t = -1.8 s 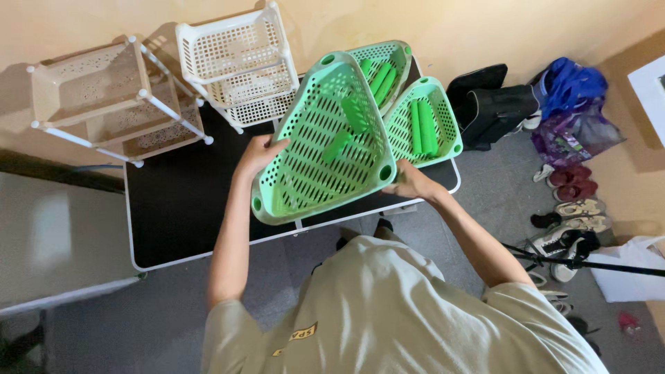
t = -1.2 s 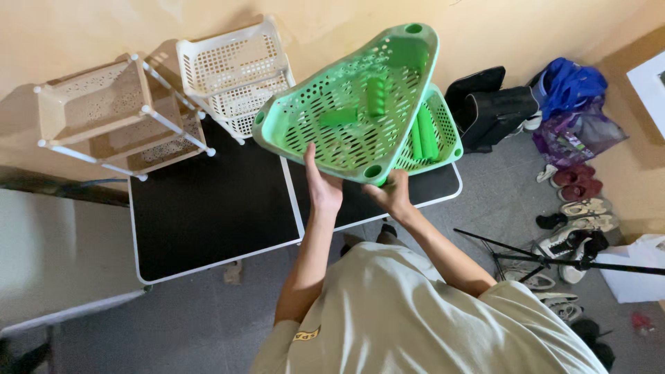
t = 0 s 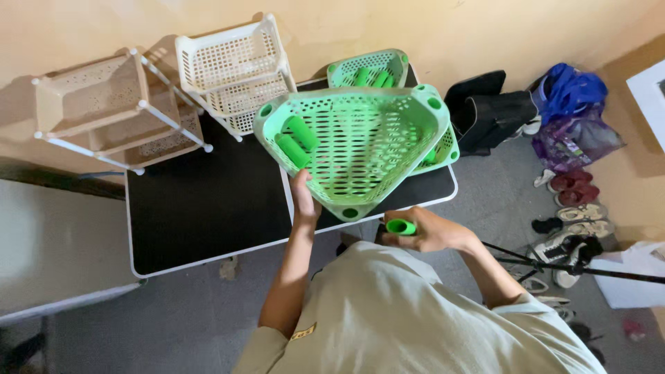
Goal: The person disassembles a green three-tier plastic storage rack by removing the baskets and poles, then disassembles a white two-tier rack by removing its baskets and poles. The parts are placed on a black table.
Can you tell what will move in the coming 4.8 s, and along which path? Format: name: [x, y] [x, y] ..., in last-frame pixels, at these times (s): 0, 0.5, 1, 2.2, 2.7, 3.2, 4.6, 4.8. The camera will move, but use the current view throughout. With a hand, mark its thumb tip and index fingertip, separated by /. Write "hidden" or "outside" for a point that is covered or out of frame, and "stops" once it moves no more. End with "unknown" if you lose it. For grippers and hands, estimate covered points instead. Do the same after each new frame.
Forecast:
green triangular basket: [351, 148] [327, 194] [339, 205] [350, 187] [346, 185] [331, 193] stops
short green tube: [400, 226] [338, 184] [354, 193] [355, 188] [352, 186] [339, 192] stops
white plastic tiered rack: [243, 91] [243, 91] [243, 91] [243, 91] [243, 91] [243, 91] [221, 95] [215, 95]
white rectangular basket: [231, 57] [231, 57] [231, 57] [231, 57] [231, 57] [231, 57] [210, 58] [203, 54]
left hand: [306, 172]/[313, 161] [296, 211]/[299, 208] [309, 205]/[314, 207] [321, 171]/[314, 164] [311, 177]/[301, 167] [273, 225]/[269, 221] [201, 94]/[195, 89] [191, 91]/[193, 88]
right hand: [389, 242]/[388, 232] [374, 183]/[384, 160] [389, 202]/[398, 192] [378, 211]/[385, 207] [380, 208]/[390, 211] [383, 201]/[388, 199] [267, 81]/[273, 79] [264, 76]/[267, 78]

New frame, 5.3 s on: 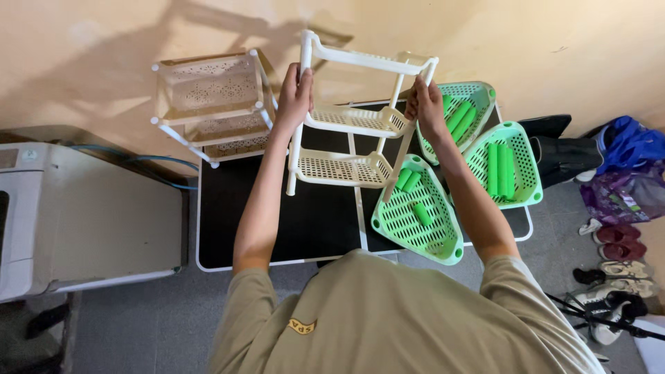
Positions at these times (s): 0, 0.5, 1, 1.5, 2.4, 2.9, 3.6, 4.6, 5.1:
white plastic tiered rack: [351, 130] [335, 162] [350, 175] [353, 168] [348, 170] [343, 157] [347, 153] [347, 174] [346, 167]
white rectangular basket: [369, 58] [350, 97] [373, 112] [376, 110] [372, 109] [356, 94] [356, 89] [354, 103] [363, 91]
left hand: [311, 68]/[312, 76] [344, 121]/[341, 125] [343, 124]/[338, 129] [348, 128]/[342, 128] [349, 135]/[342, 141] [323, 120]/[319, 115] [344, 125]/[339, 123] [354, 132]/[338, 145] [358, 130]/[356, 140]
right hand: [421, 76]/[418, 90] [380, 103]/[372, 83] [331, 90]/[344, 108] [329, 97]/[342, 112] [329, 90]/[341, 106] [349, 90]/[359, 104] [329, 94]/[350, 110] [336, 92]/[358, 106] [341, 91]/[362, 105]

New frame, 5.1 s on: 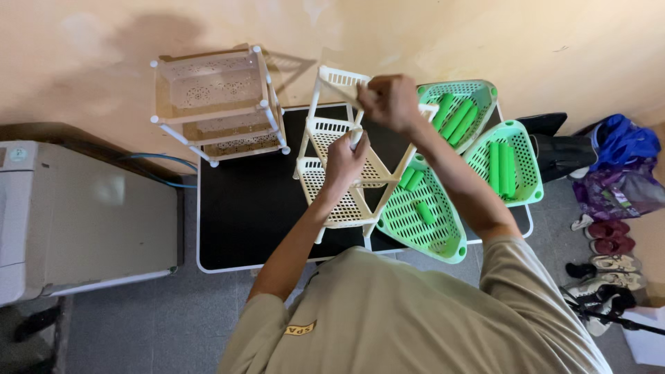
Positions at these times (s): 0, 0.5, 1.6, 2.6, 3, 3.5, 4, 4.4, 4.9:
white plastic tiered rack: [348, 168] [355, 147] [361, 149] [365, 152] [357, 130] [348, 144] [351, 160] [354, 170] [347, 175]
white rectangular basket: [369, 93] [360, 75] [396, 94] [385, 89] [364, 58] [355, 71] [371, 88] [370, 97] [380, 70]
left hand: [367, 134]/[363, 144] [318, 104]/[292, 79] [361, 105]/[353, 104] [363, 126]/[364, 127] [335, 97]/[333, 98] [356, 104]/[352, 100] [361, 117]/[355, 119] [370, 121]/[354, 131] [365, 142]/[355, 148]
right hand: [352, 95]/[373, 110] [399, 97]/[420, 108] [345, 74]/[361, 88] [358, 86]/[375, 100] [390, 79]/[385, 76] [339, 79]/[368, 96] [348, 85]/[369, 104] [353, 87]/[378, 104] [398, 41]/[411, 66]

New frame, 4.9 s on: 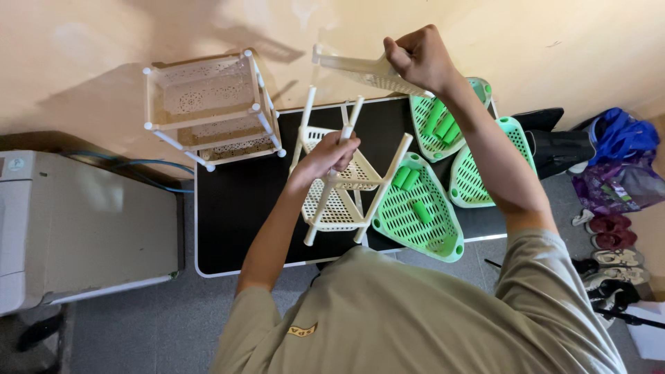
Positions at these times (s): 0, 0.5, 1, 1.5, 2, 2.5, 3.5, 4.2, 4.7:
white plastic tiered rack: [341, 177] [316, 172] [304, 179] [298, 180] [294, 178] [292, 180] [294, 186] [324, 169] [362, 153]
white rectangular basket: [369, 71] [401, 113] [372, 122] [364, 131] [359, 137] [355, 120] [352, 110] stops
left hand: [357, 142]/[348, 149] [328, 188]/[323, 201] [295, 221]/[296, 232] [275, 217]/[282, 228] [271, 213]/[280, 223] [271, 218]/[268, 210] [274, 223]/[275, 221] [252, 161]/[267, 159] [342, 161]/[339, 164]
right hand: [385, 41]/[401, 65] [403, 72]/[405, 96] [356, 108]/[370, 114] [318, 131]/[332, 130] [355, 142]/[366, 152] [348, 138]/[342, 146] [324, 164]/[312, 142] [386, 152]/[389, 157] [404, 175]/[400, 177]

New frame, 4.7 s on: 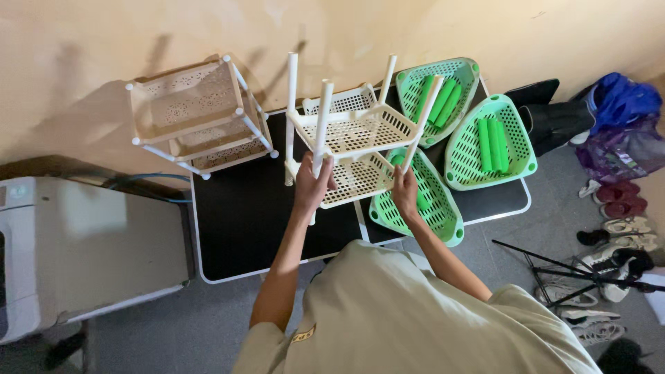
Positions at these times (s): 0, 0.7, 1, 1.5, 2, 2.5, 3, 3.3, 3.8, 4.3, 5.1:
white plastic tiered rack: [351, 151] [332, 181] [328, 167] [332, 171] [332, 161] [327, 146] [353, 110] [345, 113] [335, 94] [329, 104] [360, 109]
white plastic pole: [323, 116] [365, 172] [367, 176] [370, 175] [441, 55] [382, 130] [367, 138] [367, 143] [366, 152] [477, 72] [400, 98]
white plastic pole: [292, 83] [373, 110] [387, 108] [399, 110] [404, 121] [375, 145] [378, 163] [366, 145] [371, 166] [469, 86] [394, 104]
white plastic pole: [388, 79] hidden hidden hidden [415, 158] [363, 111] [441, 86] [427, 106] [426, 63] [415, 87] [398, 129]
white plastic pole: [429, 102] [401, 219] [396, 214] [403, 231] [403, 213] [401, 181] [421, 133] [419, 127] [415, 119] [410, 126] [446, 96]
left hand: [329, 159]/[328, 163] [357, 191]/[336, 181] [360, 189]/[341, 175] [356, 194]/[343, 178] [356, 209]/[331, 192] [349, 196]/[320, 149] [358, 147]/[343, 130] [347, 141]/[342, 123] [322, 125]/[316, 104] [306, 141]/[302, 128] [334, 159]/[316, 153]
right hand: [397, 169]/[393, 171] [372, 164]/[383, 178] [373, 178]/[389, 188] [385, 188]/[400, 176] [428, 79]/[435, 95] [375, 147]/[374, 163] [362, 150]/[359, 167] [358, 150]/[365, 151] [376, 177]/[377, 161] [455, 87]/[456, 89] [380, 114]/[374, 126]

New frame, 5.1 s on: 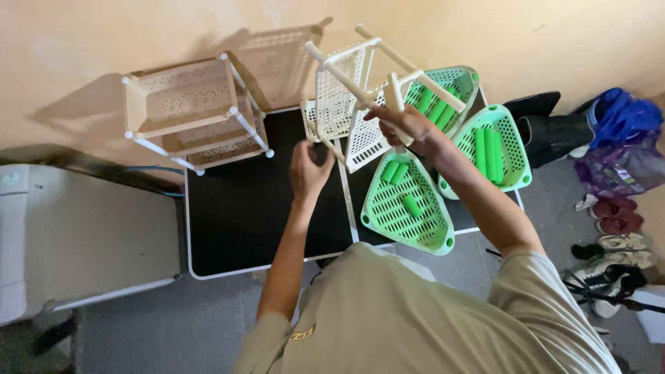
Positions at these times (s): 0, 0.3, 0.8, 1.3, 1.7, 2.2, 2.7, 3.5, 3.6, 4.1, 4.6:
white plastic tiered rack: [355, 104] [331, 114] [332, 102] [330, 106] [325, 101] [348, 102] [333, 104] [327, 144] [322, 158] [312, 178] [319, 165]
white plastic pole: [396, 93] [371, 99] [384, 100] [486, 73] [406, 96] [383, 100] [367, 115] [418, 112] [411, 122] [375, 114] [371, 94]
white plastic pole: [390, 100] [366, 105] [378, 104] [469, 87] [400, 102] [377, 104] [390, 115] [407, 128] [400, 133] [366, 116] [354, 102]
white plastic pole: [393, 125] [379, 131] [381, 128] [464, 112] [408, 124] [391, 128] [397, 130] [403, 133] [395, 137] [361, 118] [333, 99]
white plastic pole: [442, 93] [417, 100] [426, 97] [406, 118] [394, 120] [379, 130] [367, 146] [350, 168] [346, 186] [336, 207] [342, 199]
left hand: [330, 153]/[313, 146] [348, 111]/[347, 100] [345, 104]/[347, 90] [321, 122]/[321, 111] [320, 128]/[319, 118] [363, 121]/[356, 101] [352, 116]/[354, 102] [323, 151]/[321, 135] [320, 173]/[317, 155] [311, 198]/[304, 183] [318, 186]/[313, 172]
right hand: [375, 109]/[369, 121] [360, 122]/[362, 131] [366, 118]/[364, 128] [448, 92]/[447, 93] [391, 110]/[376, 116] [368, 122]/[370, 129] [378, 128]/[384, 118] [400, 113]/[396, 116] [398, 117]/[394, 118] [374, 98]/[362, 102] [374, 108]/[364, 112]

